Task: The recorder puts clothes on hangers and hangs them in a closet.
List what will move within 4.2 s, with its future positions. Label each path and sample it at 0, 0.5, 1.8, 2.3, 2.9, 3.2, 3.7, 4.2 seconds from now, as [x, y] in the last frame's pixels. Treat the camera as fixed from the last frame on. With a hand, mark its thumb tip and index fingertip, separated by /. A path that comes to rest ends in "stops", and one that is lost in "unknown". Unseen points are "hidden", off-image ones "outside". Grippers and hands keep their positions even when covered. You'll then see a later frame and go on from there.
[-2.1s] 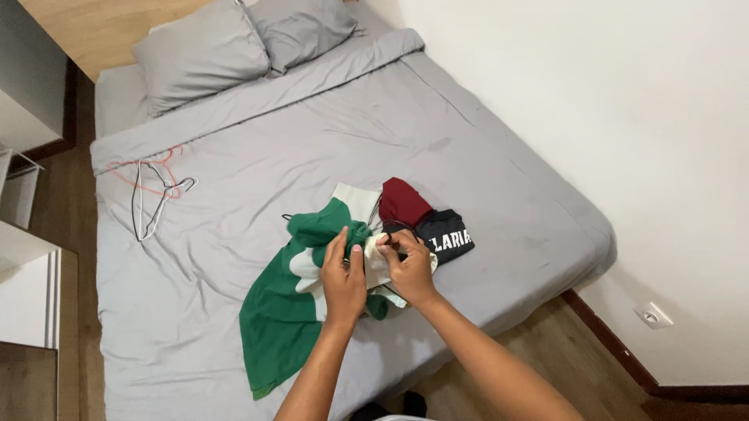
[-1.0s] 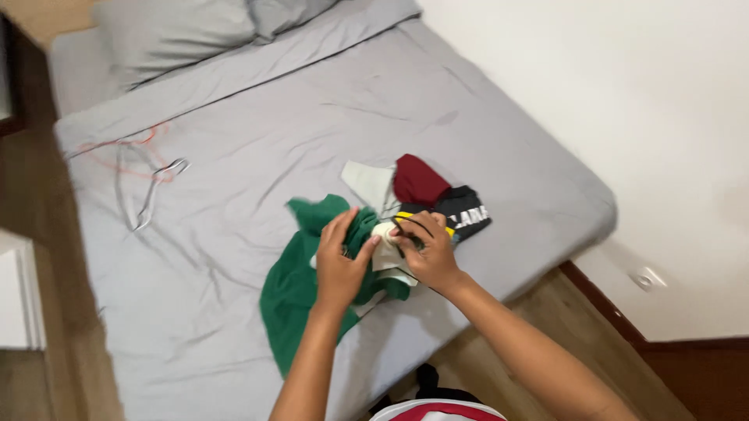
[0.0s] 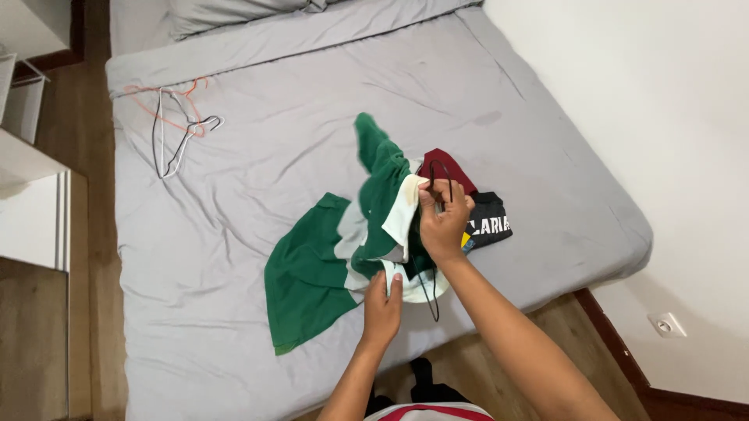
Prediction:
green and white polo shirt: [351, 240] [377, 243] [381, 258] [374, 259] [375, 253] [374, 255] [371, 254] [368, 260]
black wire hanger: [428, 246] [441, 228] [434, 231] [442, 239] [435, 242] [435, 250] [434, 259] [426, 268]
left hand: [399, 275]/[397, 285] [451, 315]/[428, 278] [395, 291]/[380, 284] [411, 298]/[396, 289] [410, 299]/[394, 290] [406, 309]/[387, 303] [395, 305]/[379, 292] [388, 297]/[379, 300]
right hand: [417, 189]/[424, 191] [430, 175]/[433, 176] [445, 212]/[453, 206] [443, 241]/[464, 217] [428, 287]/[415, 282] [423, 282]/[412, 279] [409, 291]/[410, 285] [412, 287]/[406, 284]

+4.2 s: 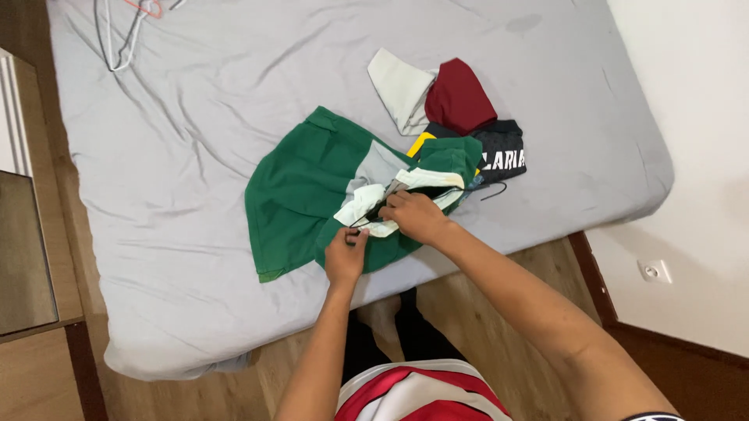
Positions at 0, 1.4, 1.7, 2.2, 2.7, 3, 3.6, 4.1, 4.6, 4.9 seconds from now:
green and white polo shirt: [345, 189] [361, 190] [364, 185] [378, 183] [423, 178] [434, 168] [412, 150] [406, 70] [426, 81] [430, 86]
black wire hanger: [410, 201] [442, 216] [440, 213] [454, 156] outside [550, 25] [566, 76] outside outside outside
left hand: [366, 231]/[356, 233] [390, 234]/[379, 237] [398, 253]/[375, 225] [424, 226]/[385, 165] [473, 94]/[459, 77] [481, 126]/[476, 69] [572, 5]/[556, 7] outside outside outside
right hand: [392, 222]/[386, 218] [449, 231]/[459, 209] [453, 217]/[449, 210] [480, 111]/[471, 113] outside outside outside [617, 80]/[638, 28] outside outside

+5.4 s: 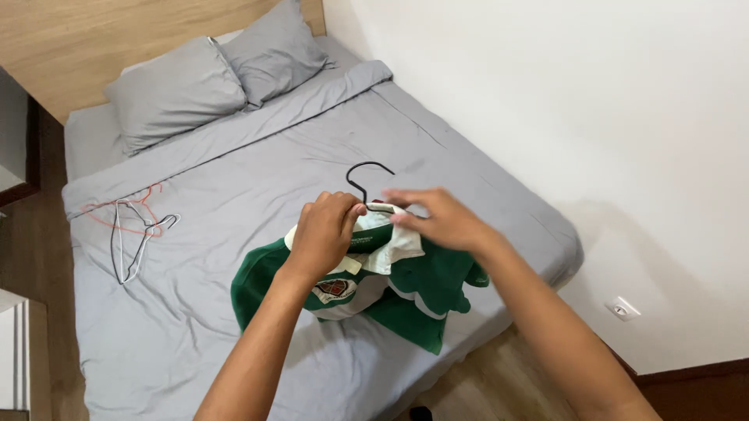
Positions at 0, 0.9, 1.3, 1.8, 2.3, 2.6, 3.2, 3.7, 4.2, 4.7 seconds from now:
green and white polo shirt: [369, 278] [395, 276] [401, 269] [397, 273] [398, 284] [396, 284] [402, 296] [400, 301] [401, 299] [404, 279]
black wire hanger: [369, 210] [413, 202] [432, 197] [412, 207] [407, 220] [402, 222] [398, 246] [407, 251] [406, 242] [401, 213]
left hand: [361, 208]/[361, 211] [340, 250]/[337, 228] [315, 249]/[319, 239] [328, 246]/[325, 236] [342, 262]/[346, 221] [375, 240]/[372, 226] [394, 257]/[380, 251] [402, 257]/[396, 249] [401, 238]/[397, 238] [387, 202]/[384, 202]
right hand: [393, 214]/[377, 188] [442, 209]/[442, 201] [462, 201]/[462, 197] [439, 213]/[439, 208] [438, 225]/[438, 219] [433, 227]/[432, 225] [430, 246]/[427, 242] [432, 253]/[429, 248] [489, 273]/[484, 254] [518, 282]/[513, 270]

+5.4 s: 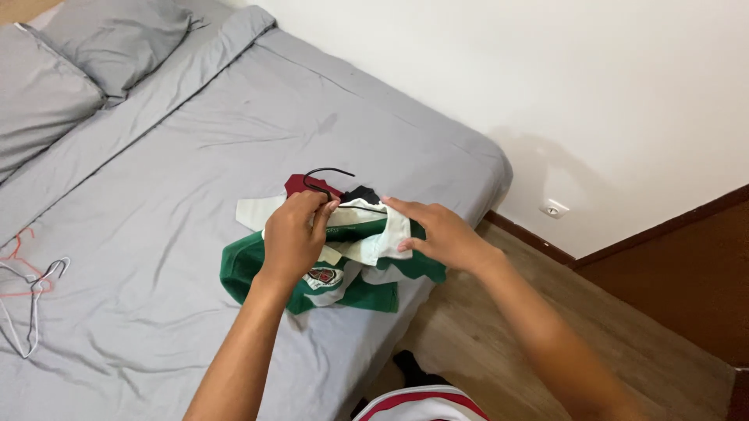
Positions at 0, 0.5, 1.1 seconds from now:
left hand: [335, 202]/[327, 202] [345, 209]/[340, 208] [351, 214]/[345, 212]
right hand: [396, 253]/[380, 198] [375, 224]/[376, 206] [368, 224]/[365, 194]

